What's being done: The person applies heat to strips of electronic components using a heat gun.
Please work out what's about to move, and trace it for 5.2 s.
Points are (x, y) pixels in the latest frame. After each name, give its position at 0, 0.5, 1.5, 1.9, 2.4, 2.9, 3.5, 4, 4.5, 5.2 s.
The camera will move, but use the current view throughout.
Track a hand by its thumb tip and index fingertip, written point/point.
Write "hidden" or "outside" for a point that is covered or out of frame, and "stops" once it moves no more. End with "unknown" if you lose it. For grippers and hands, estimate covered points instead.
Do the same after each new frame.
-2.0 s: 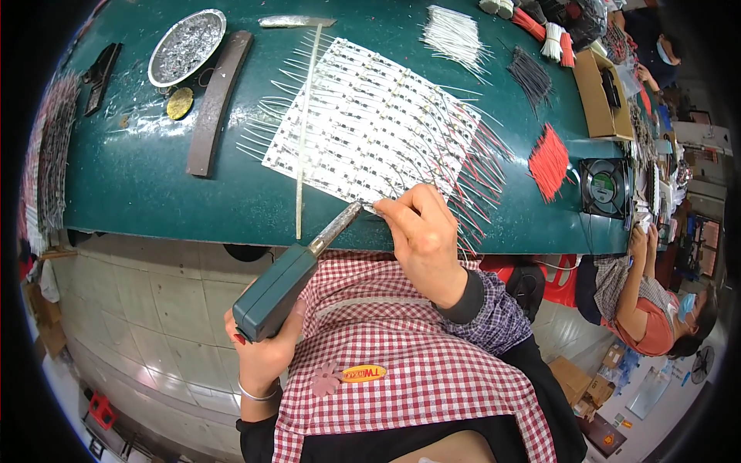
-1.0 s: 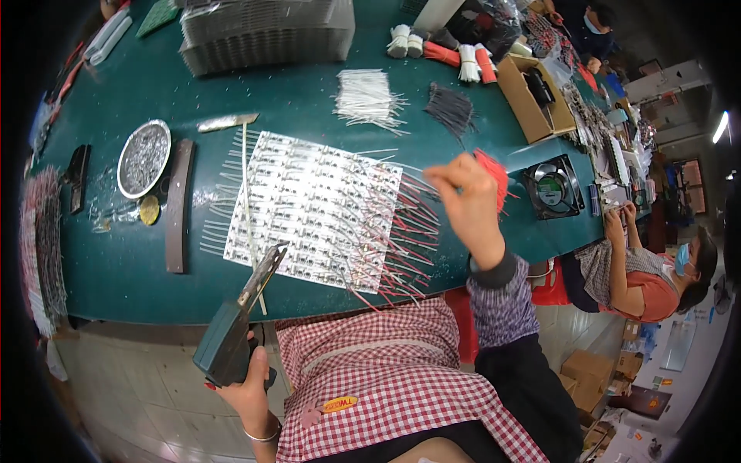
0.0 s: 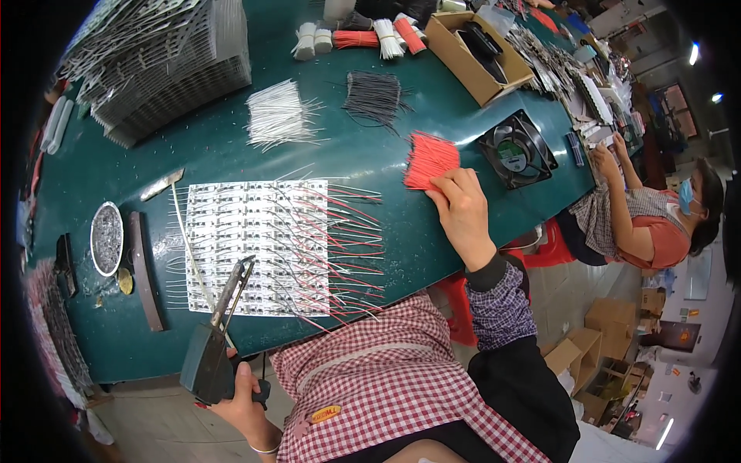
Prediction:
dark green soldering gun: (213, 357) (213, 358) (199, 355) (191, 351) (189, 338) (195, 341) (192, 327) (205, 303) (209, 296) (208, 297)
small bunch of red wires: (433, 183) (432, 186) (409, 175) (400, 218) (388, 272) (398, 234) (335, 214) (278, 197) hidden hidden
left hand: (241, 363)/(218, 350) (243, 366)/(215, 351) (232, 361)/(206, 347) (226, 356)/(199, 339) (222, 346)/(194, 326) (228, 347)/(200, 330) (223, 336)/(191, 315) (229, 321)/(207, 300) (232, 313)/(206, 291) (231, 313)/(205, 293)
right hand: (433, 193)/(437, 180) (435, 186)/(436, 182) (426, 177)/(419, 170) (396, 188)/(394, 186) (405, 272)/(393, 269) (422, 230)/(409, 225) (387, 173)/(383, 167) (305, 197)/(283, 192) (382, 158)/(374, 153) (368, 154)/(360, 150)

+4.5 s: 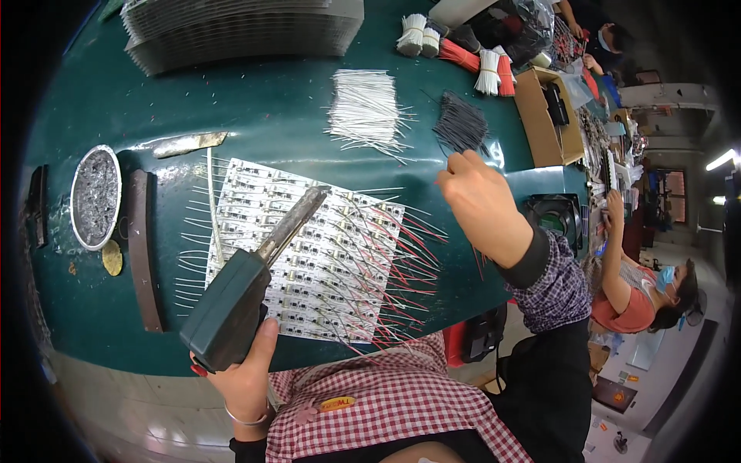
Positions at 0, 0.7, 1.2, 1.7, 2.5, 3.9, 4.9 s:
dark green soldering gun: (234, 301) (232, 302) (249, 293) (264, 290) (263, 289) (262, 293) (261, 304)
small bunch of red wires: hidden hidden (340, 204) (339, 206) (336, 208) hidden (332, 223)
left hand: (261, 325)/(230, 295) (260, 325)/(230, 298) (278, 319)/(255, 300) (284, 310)/(267, 298) (287, 312)/(268, 299) (281, 311)/(268, 297) (279, 321)/(264, 309)
right hand: (457, 197)/(453, 190) (446, 189)/(441, 183) (366, 221)/(349, 202) (365, 226)/(350, 201) (359, 227)/(348, 201) unknown

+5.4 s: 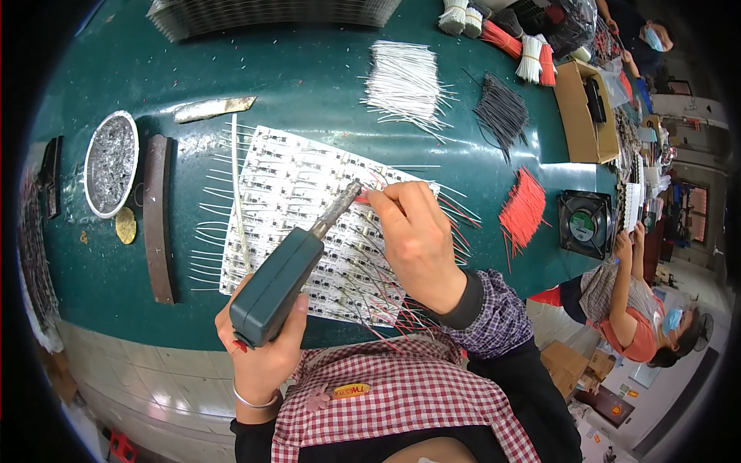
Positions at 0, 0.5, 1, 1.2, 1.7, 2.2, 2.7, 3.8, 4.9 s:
dark green soldering gun: (281, 279) (268, 288) (275, 294) (277, 293) (268, 297) (264, 304) (274, 306) (265, 314) (260, 322)
small bunch of red wires: (364, 199) (366, 202) (361, 211) (359, 212) (357, 211) (355, 227) (354, 225) (353, 236) (350, 237)
left hand: (301, 297)/(289, 286) (297, 305)/(276, 292) (297, 313)/(278, 297) (295, 313)/(279, 299) (296, 317)/(281, 307) (292, 324)/(272, 312) (293, 323)/(276, 310) (290, 331)/(270, 321) (284, 337)/(267, 325)
right hand: (385, 218)/(376, 190) (387, 220)/(379, 196) (382, 233)/(373, 205) (381, 226)/(371, 206) (379, 230)/(373, 205) (378, 246)/(369, 222) (375, 240)/(365, 221) (376, 258)/(366, 235) (372, 252)/(363, 236)

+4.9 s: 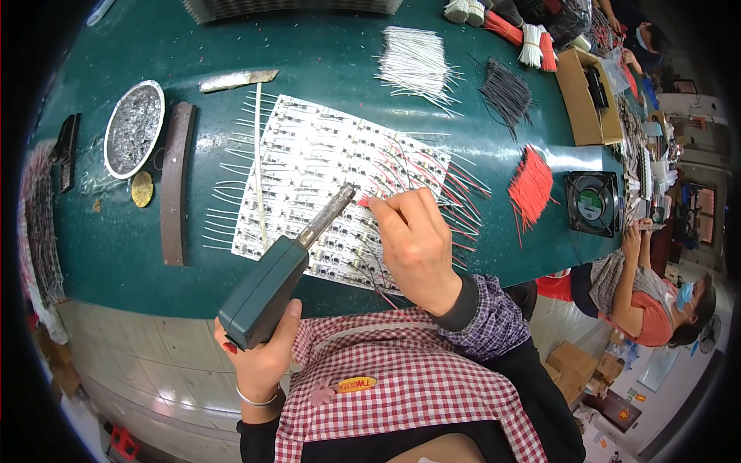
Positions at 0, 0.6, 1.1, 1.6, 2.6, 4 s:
dark green soldering gun: (270, 286) (275, 294) (270, 298) (265, 305) (268, 310) (267, 321)
small bunch of red wires: (364, 203) (361, 214) (359, 215) (358, 229) (355, 227) (352, 240)
left hand: (293, 303)/(277, 289) (294, 313)/(276, 300) (292, 316)/(277, 303) (289, 319)/(271, 303) (289, 327)/(269, 309) (288, 336)/(273, 323)
right hand: (385, 219)/(377, 201) (382, 229)/(372, 214) (381, 233)/(371, 213) (381, 241)/(370, 228) (375, 240)/(366, 228) (368, 252)/(364, 243)

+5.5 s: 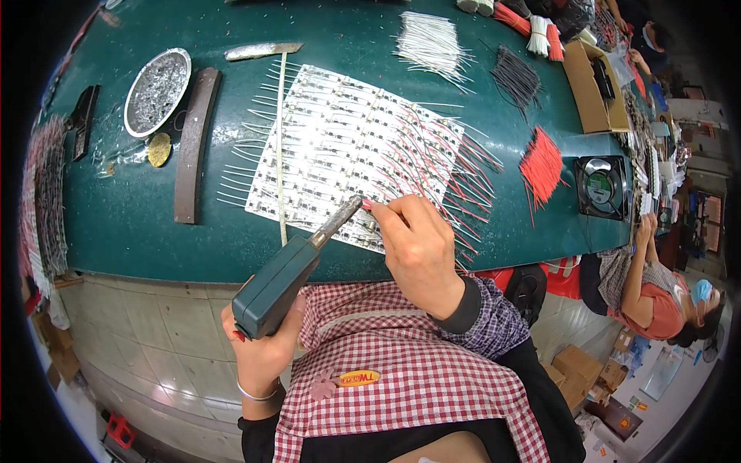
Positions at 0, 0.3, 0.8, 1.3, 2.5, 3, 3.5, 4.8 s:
dark green soldering gun: (282, 279) (272, 288) (260, 292) (270, 299) (263, 303) (270, 311) (277, 311) (269, 324)
small bunch of red wires: (367, 205) (367, 206) (394, 256) (362, 221) (384, 240) (363, 233) (360, 230) (359, 241)
left hand: (299, 301)/(288, 288) (293, 304)/(281, 291) (285, 309)/(263, 282) (291, 312)/(278, 298) (285, 317)/(266, 292) (291, 321)/(279, 307) (295, 323)/(284, 312) (292, 332)/(278, 320)
right hand: (385, 223)/(380, 207) (385, 224)/(379, 207) (421, 272)/(410, 249) (374, 233)/(375, 227) (401, 255)/(395, 241) (374, 243)/(369, 236) (374, 241)/(368, 233) (370, 252)/(367, 247)

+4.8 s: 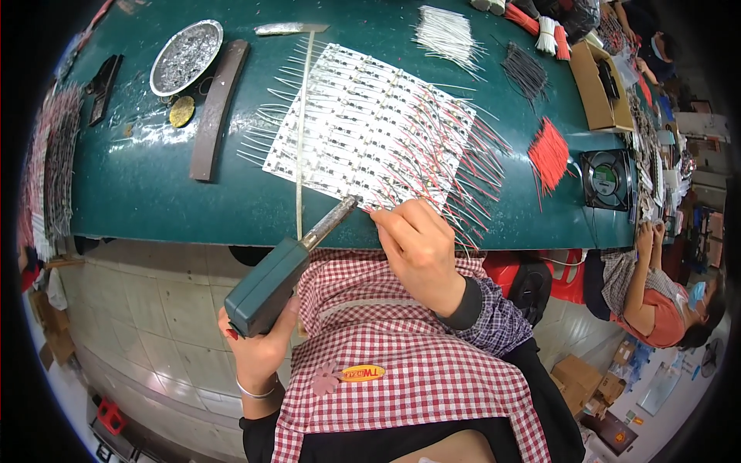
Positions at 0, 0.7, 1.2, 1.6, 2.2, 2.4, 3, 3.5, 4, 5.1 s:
dark green soldering gun: (273, 280) (278, 282) (273, 282) (277, 283) (178, 264) (140, 194) (152, 132) (154, 144) stops
long thin pale stick: (300, 135) (300, 135) (300, 135) (300, 135) (300, 135) (300, 135) (300, 135) (300, 117) (275, 213) (296, 257)
small bunch of red wires: (370, 211) (369, 211) (369, 210) (369, 210) (382, 221) (453, 219) (541, 133) hidden hidden hidden
left hand: (294, 301)/(281, 288) (295, 303)/(286, 293) (293, 304)/(279, 290) (295, 305)/(281, 293) (215, 276)/(193, 246) (160, 210)/(166, 198) (150, 153)/(136, 179) (297, 195)/(278, 194) (269, 293)/(271, 283) (281, 327)/(291, 323)
right hand: (381, 224)/(378, 216) (383, 224)/(380, 213) (381, 221)/(378, 215) (382, 222)/(379, 215) (396, 230)/(395, 224) (466, 222)/(467, 216) (546, 137)/(546, 134) (439, 193)/(447, 142) (412, 204)/(405, 160) (336, 173)/(329, 169)

